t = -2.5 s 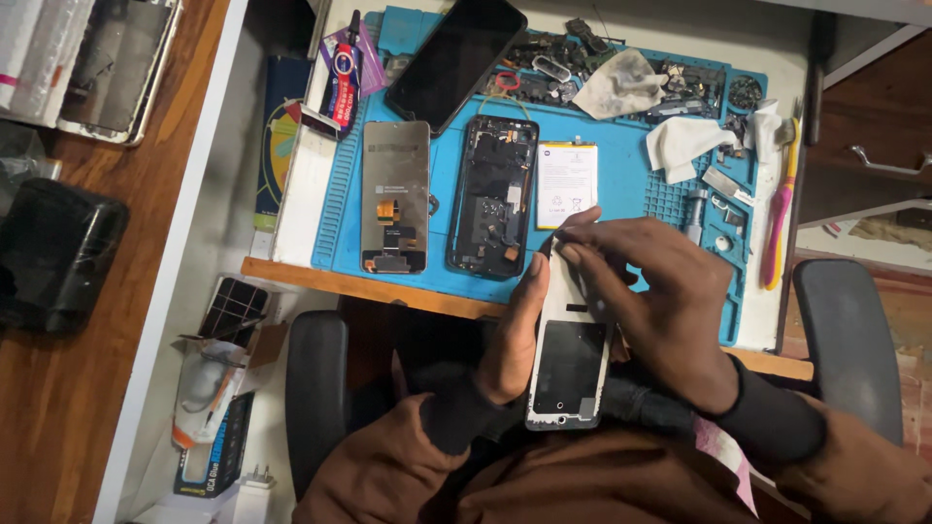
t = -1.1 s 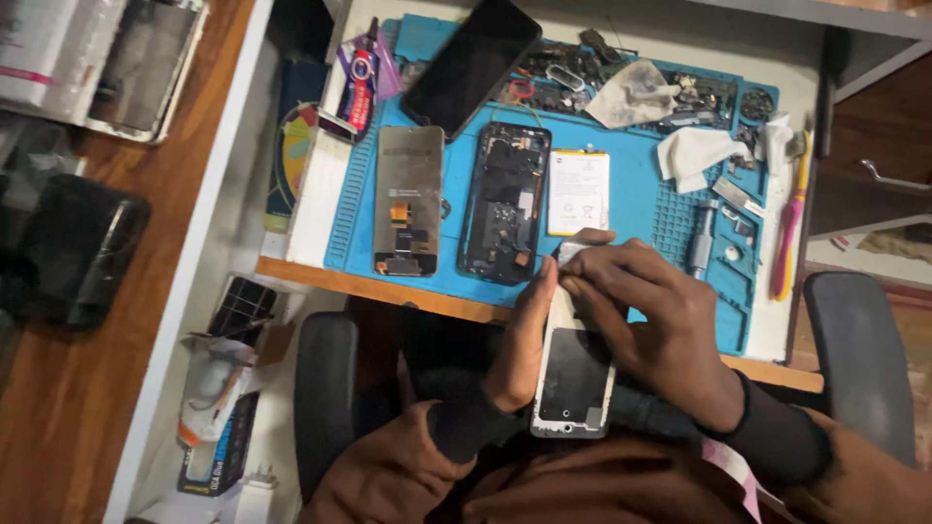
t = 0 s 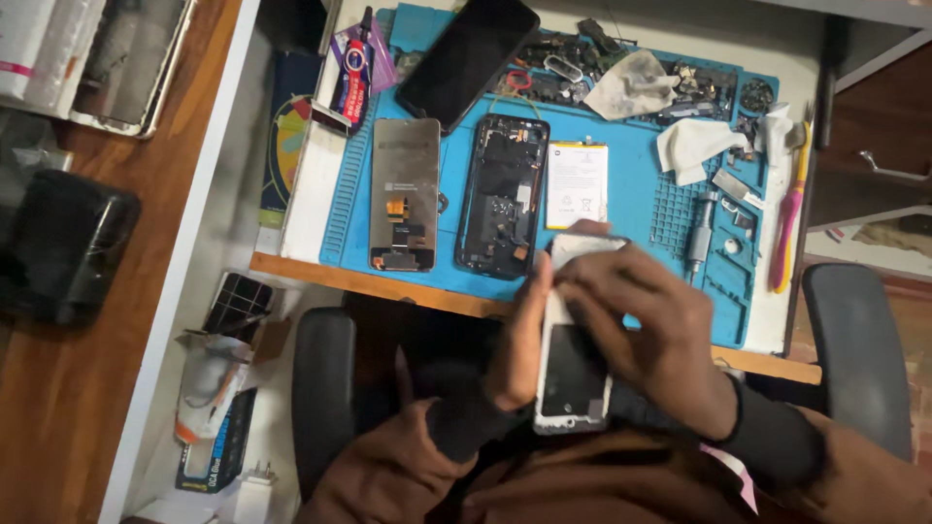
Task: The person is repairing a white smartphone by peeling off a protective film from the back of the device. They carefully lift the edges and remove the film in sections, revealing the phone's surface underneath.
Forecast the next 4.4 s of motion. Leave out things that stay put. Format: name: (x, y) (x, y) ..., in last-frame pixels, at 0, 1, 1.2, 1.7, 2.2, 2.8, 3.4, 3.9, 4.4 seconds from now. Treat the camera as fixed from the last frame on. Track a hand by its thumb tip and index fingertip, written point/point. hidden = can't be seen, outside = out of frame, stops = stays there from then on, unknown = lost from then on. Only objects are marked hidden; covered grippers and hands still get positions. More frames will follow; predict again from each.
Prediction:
white smartphone frame: (580, 335) (577, 335) (559, 320) (546, 298) (538, 247) (542, 218) (532, 228) stops
left hand: (532, 260)/(598, 240) (515, 257)/(582, 239) (500, 249)/(576, 234) (477, 221)/(543, 191) (473, 176)/(532, 143) (485, 149)/(540, 118) (471, 164)/(528, 134) stops
right hand: (569, 294)/(570, 270) (559, 299)/(559, 278) (548, 338)/(533, 316) (537, 357)/(528, 333) (546, 343)/(526, 321) (542, 317)/(526, 308) (544, 328)/(529, 310) (525, 340)/(520, 307) (731, 140)/(746, 166)

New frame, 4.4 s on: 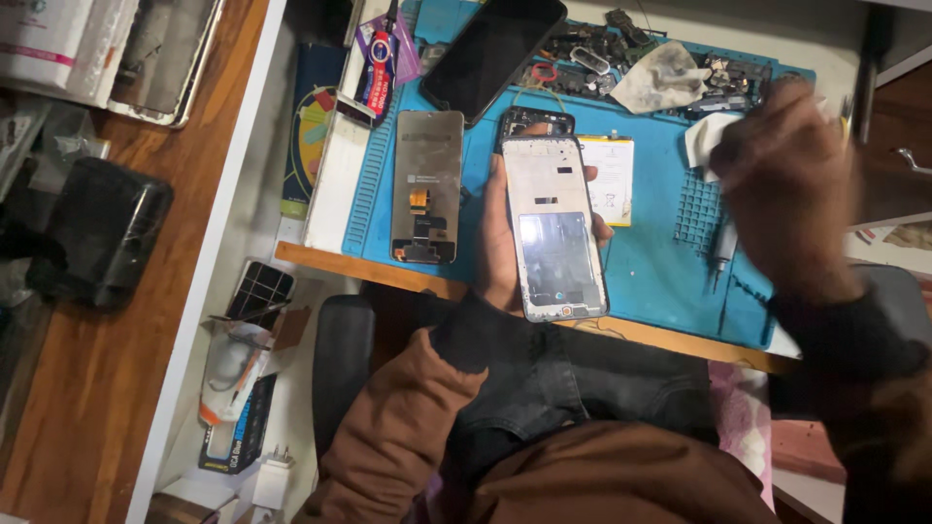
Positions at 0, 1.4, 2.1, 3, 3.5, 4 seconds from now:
white smartphone frame: (553, 226) (566, 245) (561, 239) stops
left hand: (491, 161)/(546, 133) (512, 162)/(590, 138) (507, 162)/(567, 141) stops
right hand: (762, 136)/(777, 163) (722, 130)/(723, 113) (561, 330)/(543, 309) (562, 333)/(546, 313) stops

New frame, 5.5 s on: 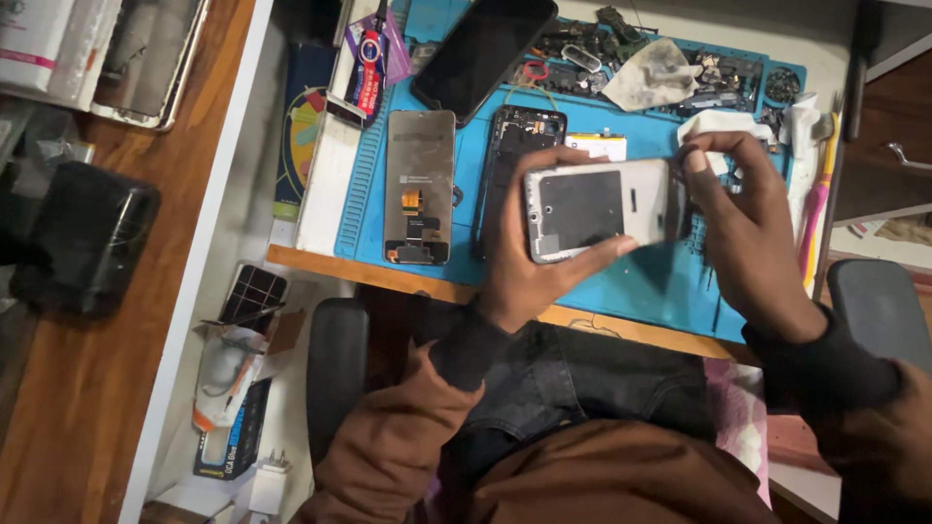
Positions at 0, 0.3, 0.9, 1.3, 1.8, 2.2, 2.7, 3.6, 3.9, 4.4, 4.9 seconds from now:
white smartphone frame: (604, 210) (640, 241) (650, 254) stops
left hand: (634, 253)/(583, 164) (651, 301)/(596, 170) (650, 313)/(614, 178) (637, 308)/(604, 196) (634, 312)/(597, 195) (636, 314)/(610, 210) (632, 302)/(599, 199) (628, 304)/(598, 209) (633, 298)/(597, 201) (630, 296)/(596, 203) (636, 305)/(602, 209)
right hand: (693, 156)/(693, 149) (636, 207)/(639, 191) (612, 215)/(616, 194) (596, 229)/(604, 203) (591, 229)/(597, 207) (594, 266)/(585, 243) (592, 238)/(592, 214) (586, 253)/(581, 234) (587, 236)/(587, 212) (590, 223)/(596, 200) (586, 249)/(586, 226)

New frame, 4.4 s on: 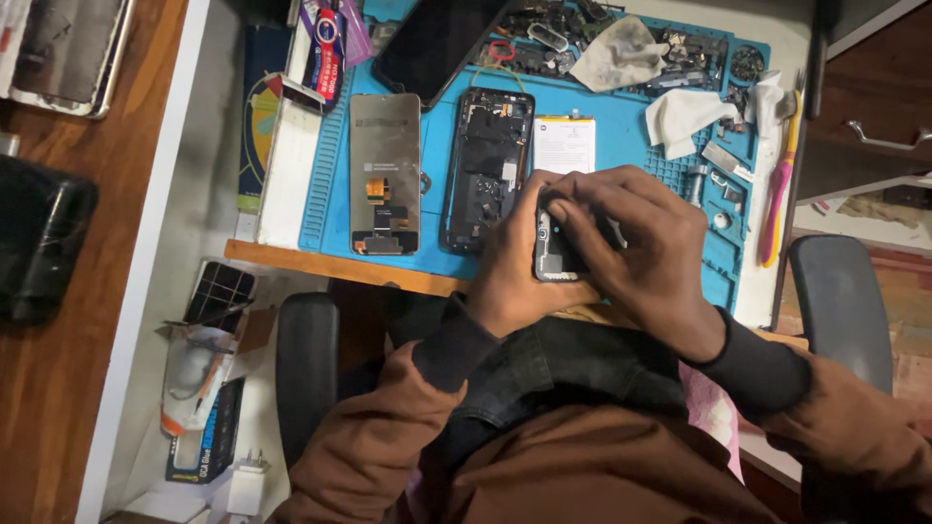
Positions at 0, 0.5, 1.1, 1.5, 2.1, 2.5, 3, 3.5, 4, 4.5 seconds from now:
white smartphone frame: (617, 237) (619, 239) (607, 238) (609, 235) (610, 238) (611, 239) (613, 242) (613, 247) (595, 228) (596, 224)
right hand: (563, 208)/(568, 183) (560, 234)/(559, 210) (557, 255)/(550, 230) (571, 219)/(571, 193) (559, 232)/(560, 211) (561, 228)/(563, 203) (558, 221)/(565, 194) (556, 241)/(555, 213) (616, 203)/(613, 180) (758, 87)/(768, 69)

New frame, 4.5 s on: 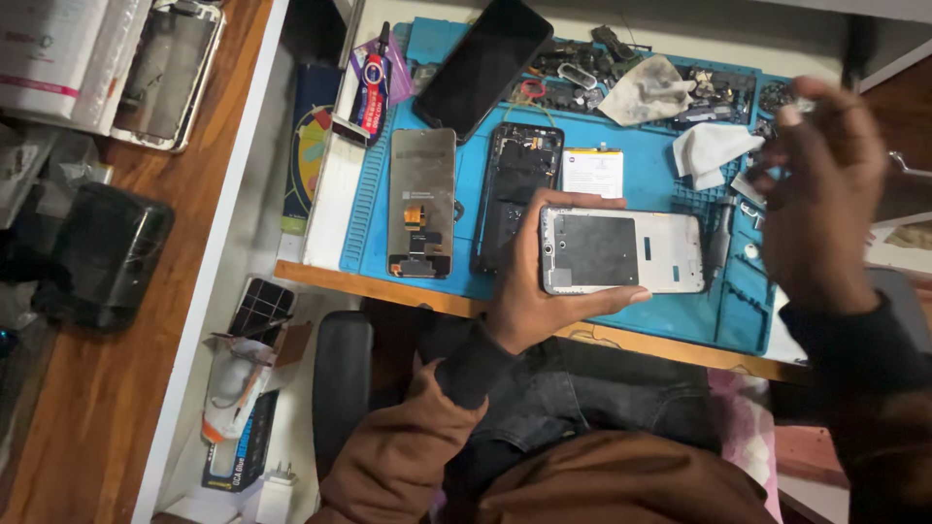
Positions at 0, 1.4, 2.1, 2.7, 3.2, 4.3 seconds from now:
white smartphone frame: (622, 252) (629, 265) (630, 266) (631, 267) (635, 267) (640, 273)
left hand: (641, 301)/(599, 219) (624, 291)/(582, 234) (622, 293)/(576, 235) (618, 293)/(571, 240) (627, 311)/(571, 238) (636, 316)/(570, 254)
right hand: (787, 120)/(797, 103) (583, 289)/(569, 262) (581, 290)/(571, 261) (585, 296)/(571, 273) (586, 315)/(566, 289) (584, 308)/(572, 279)

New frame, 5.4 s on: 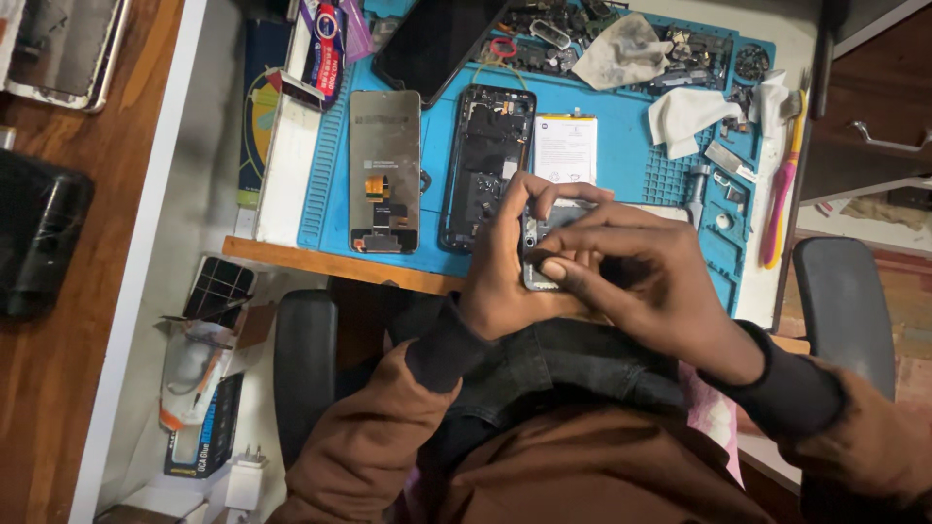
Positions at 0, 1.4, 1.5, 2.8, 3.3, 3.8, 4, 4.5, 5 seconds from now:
left hand: (612, 294)/(552, 214) (608, 297)/(556, 211) (609, 293)/(556, 208) (608, 305)/(560, 217) (613, 299)/(575, 196) (610, 301)/(569, 208) (608, 300)/(572, 198) stops
right hand: (558, 269)/(546, 240) (555, 266)/(549, 242) (553, 262)/(547, 238) (561, 296)/(542, 280) (558, 248)/(557, 224) (551, 268)/(546, 247) (552, 249)/(555, 231) (552, 260)/(550, 243) (556, 275)/(545, 255)

